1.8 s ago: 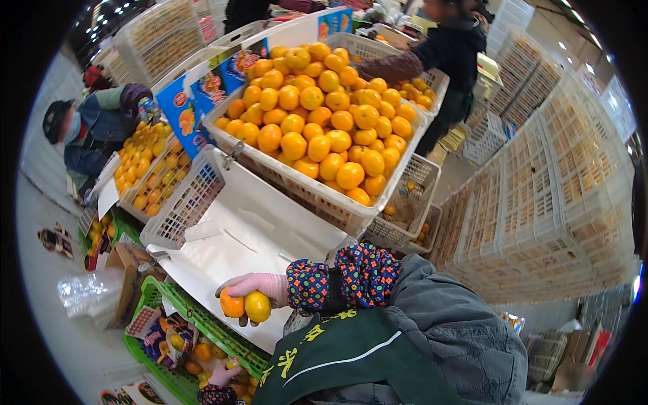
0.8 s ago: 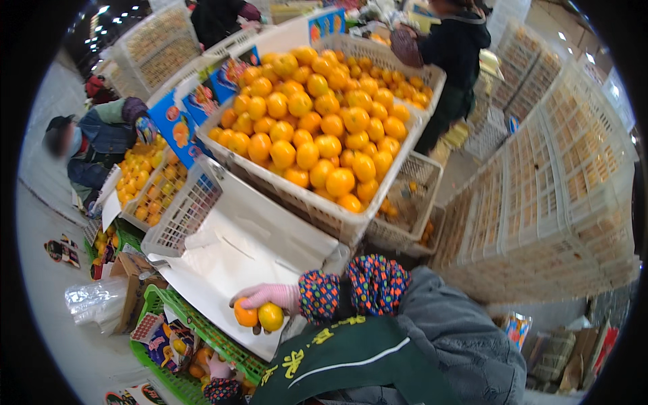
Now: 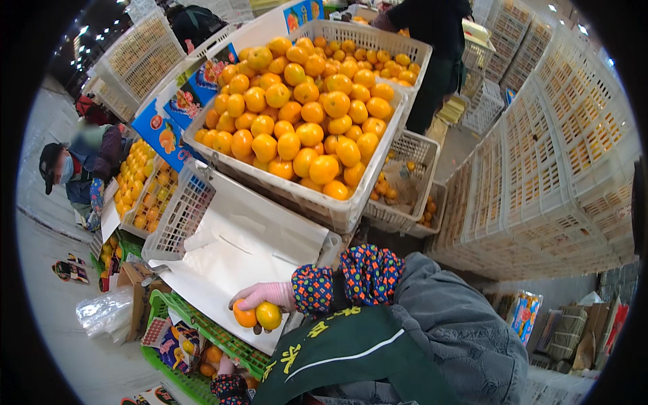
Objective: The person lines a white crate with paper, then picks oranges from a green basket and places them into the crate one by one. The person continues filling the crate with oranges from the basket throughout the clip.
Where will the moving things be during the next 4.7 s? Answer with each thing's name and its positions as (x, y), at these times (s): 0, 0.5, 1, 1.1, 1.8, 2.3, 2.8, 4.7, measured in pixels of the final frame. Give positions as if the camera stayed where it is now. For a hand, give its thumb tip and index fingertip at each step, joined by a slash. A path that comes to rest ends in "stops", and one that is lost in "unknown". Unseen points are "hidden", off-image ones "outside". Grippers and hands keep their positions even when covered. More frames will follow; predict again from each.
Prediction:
small deep-orange mandarin: (245, 313) (256, 307) (264, 286) (269, 301) (253, 367) (242, 376) stops
yellowish mandarin: (268, 315) (275, 311) (275, 314) (285, 327) (263, 371) (266, 402) stops
left hand: (240, 354)/(232, 346) (244, 351)/(235, 343) outside outside outside outside unknown
right hand: (239, 305)/(231, 308) (241, 305)/(234, 307) (240, 320)/(237, 320) (245, 337)/(243, 337) (238, 393)/(246, 392) (211, 377)/(206, 374) (226, 354)/(219, 347) (178, 380)/(178, 385)

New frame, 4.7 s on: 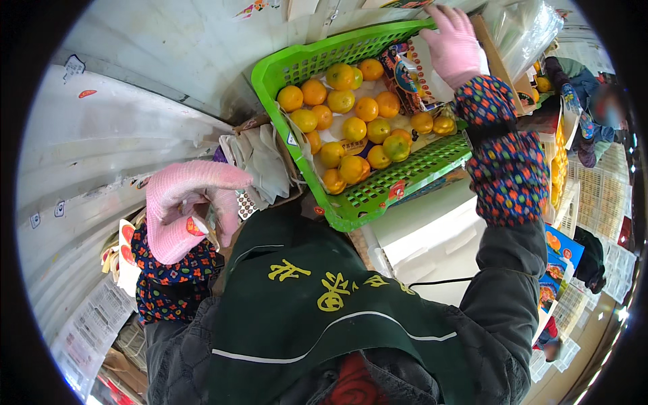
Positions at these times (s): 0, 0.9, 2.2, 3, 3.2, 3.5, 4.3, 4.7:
crumpled white wrapping sheet: (433, 73) (458, 67) stops
greenish-yellow mandarin: hidden hidden hidden hidden hidden hidden (403, 142) (418, 139)
left hand: (201, 225)/(243, 170) (317, 210)/(330, 185) (309, 145)/(330, 117) (398, 160)/(426, 126) (369, 137)/(396, 115) (376, 143)/(396, 124) (397, 110)/(407, 100) (381, 158)/(394, 141)
right hand: (430, 44)/(421, 34) (381, 172)/(363, 137) (425, 158)/(403, 107) (433, 204)/(438, 170) (437, 240)/(441, 215) (438, 264)/(440, 244) (423, 278)/(431, 266) (411, 282)/(421, 273)

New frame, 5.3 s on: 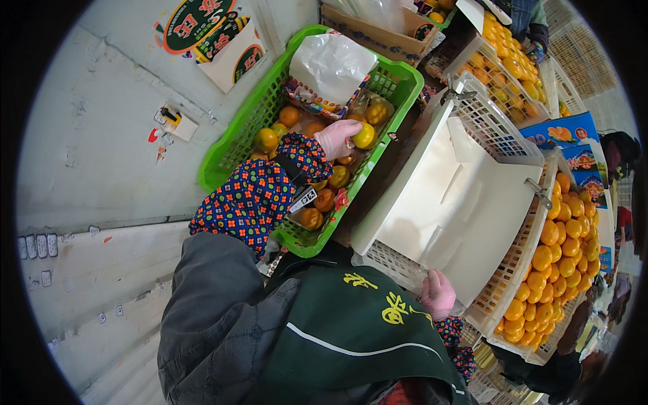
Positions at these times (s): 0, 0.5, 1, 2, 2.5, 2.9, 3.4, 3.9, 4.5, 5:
small yellow-orange mandarin: hidden hidden hidden hidden hidden hidden (284, 167) (317, 124) (358, 157) (312, 75)
greenish-yellow mandarin: (362, 135) (388, 101) (367, 114) (365, 109) (365, 109) (365, 109) hidden hidden hidden hidden
left hand: (359, 122)/(368, 125) (392, 110)/(379, 94) (370, 125)/(358, 111) (318, 182)/(321, 172) (277, 150)/(282, 144) (278, 183)/(280, 172) (283, 169)/(290, 159) (316, 118)/(327, 109) (358, 158)/(365, 136) (319, 71)/(310, 62)
right hand: (427, 280)/(430, 271) (428, 279)/(431, 271) (425, 278)/(429, 267) (425, 277)/(426, 263) (424, 277)/(426, 262) (424, 277)/(425, 263) (414, 277)/(416, 265) (414, 276)/(417, 267) (459, 297)/(459, 280) (511, 391)/(516, 385)

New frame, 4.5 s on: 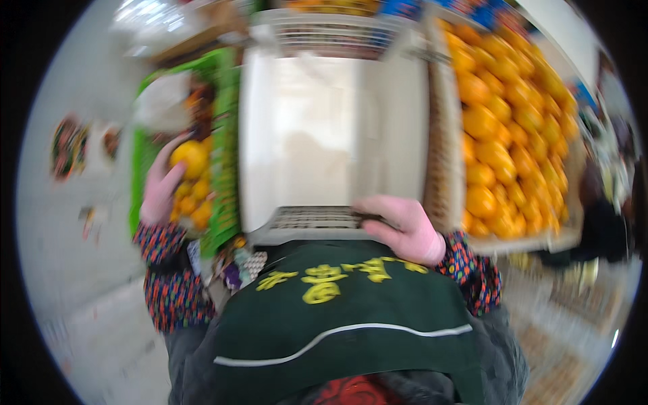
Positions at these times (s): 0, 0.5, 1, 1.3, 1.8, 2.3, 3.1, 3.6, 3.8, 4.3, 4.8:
small yellow-orange mandarin: (189, 159) (155, 117) (155, 125) (226, 107) (366, 182) (353, 167) (352, 140) (354, 141) (356, 144) hidden hidden
large yellow mandarin: hidden hidden hidden hidden hidden hidden (563, 179) (505, 185) (496, 181) (473, 172) (374, 198)
left hand: (183, 162)/(191, 138) (158, 111)/(155, 107) (157, 117)/(159, 118) (233, 126)/(233, 104) (370, 190)/(371, 177) (363, 164)/(356, 158) (368, 151)/(355, 122) (369, 150)/(351, 128) (367, 152)/(352, 133) (415, 152)/(409, 130) (393, 182)/(398, 185)
right hand: (367, 228)/(355, 209) (466, 361)/(450, 361) (538, 214)/(547, 200) (534, 189)/(536, 171) (350, 122)/(346, 104) (492, 207)/(500, 183) (552, 184)/(567, 164) (504, 205)/(502, 164) (494, 200)/(496, 163) (464, 195)/(479, 152) (471, 93)/(470, 63)

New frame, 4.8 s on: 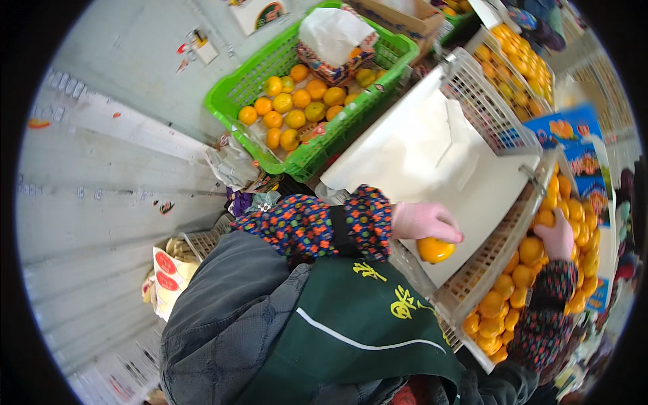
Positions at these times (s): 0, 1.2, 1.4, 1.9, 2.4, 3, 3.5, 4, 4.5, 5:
large yellow mandarin: (435, 246) (321, 190) (320, 184) (326, 187) (341, 199) (334, 199) (331, 211) (327, 211) (334, 213) (337, 207)
large deep-orange mandarin: (544, 220) (351, 194) (350, 190) (358, 199) (371, 216) (362, 219) (359, 230) (355, 231) (361, 237) (365, 229)
small reddish-orange mandarin: hidden (297, 166) (297, 166) (297, 166) (297, 166) (297, 166) (297, 166) (330, 137) (371, 105) (415, 74)
left hand: (459, 245)/(457, 251) (288, 134)/(312, 122) (279, 155)/(303, 142) (301, 152)/(299, 136) (275, 163)/(298, 151) (284, 165)/(300, 146) (318, 127)/(331, 110) (297, 173)/(312, 156) (292, 169)/(313, 144) (289, 113)/(308, 99)
right hand: (543, 231)/(557, 210) (386, 210)/(336, 175) (382, 208)/(335, 170) (382, 216)/(342, 176) (393, 234)/(356, 190) (381, 237)/(344, 194) (375, 247)/(345, 201) (374, 247)/(338, 206) (379, 255)/(348, 207) (380, 244)/(350, 198)

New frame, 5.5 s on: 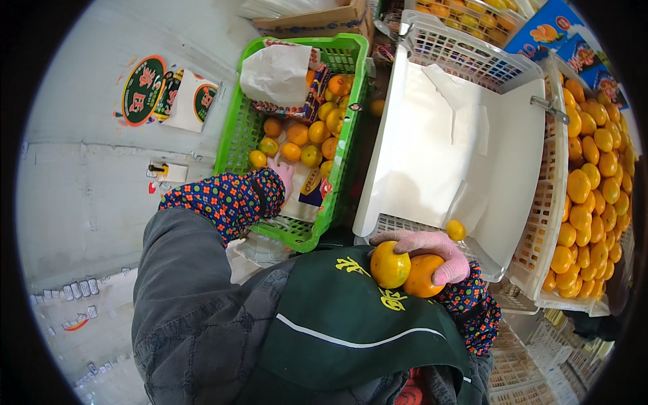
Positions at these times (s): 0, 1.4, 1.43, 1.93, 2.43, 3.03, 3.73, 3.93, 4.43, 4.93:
crumpled white wrapping sheet: (275, 75) (275, 75) (275, 75) (275, 75) (275, 75) (275, 75) (274, 84) (280, 115) stops
large yellow mandarin: (390, 264) (376, 261) (374, 262) (382, 261) (389, 256) (390, 252) (414, 198) (406, 188) (344, 167) (231, 173)
large deep-orange mandarin: (424, 275) (411, 269) (409, 269) (416, 270) (422, 267) (425, 264) (440, 225) (431, 213) (406, 192) (291, 181)
handful of yellow mandarins: (263, 153) (316, 109) (322, 100) (329, 98) (329, 98) hidden hidden hidden hidden hidden
pair of small mandarins: hidden (255, 193) (255, 193) (255, 193) (270, 201) (304, 90) (327, 65) stops
left hand: (286, 180)/(285, 170) (306, 140)/(321, 111) (315, 126)/(329, 97) (269, 189)/(269, 174) (278, 206)/(265, 196) (306, 93)/(310, 96) (358, 102)/(358, 91) (400, 210)/(416, 157) (326, 147)/(360, 150) (213, 165)/(245, 159)
right hand: (443, 283)/(396, 252) (434, 273)/(386, 245) (431, 275)/(383, 247) (436, 277)/(389, 248) (445, 272)/(396, 242) (443, 266)/(395, 236) (462, 197)/(421, 175) (453, 176)/(411, 167) (421, 194)/(395, 166) (301, 195)/(297, 172)

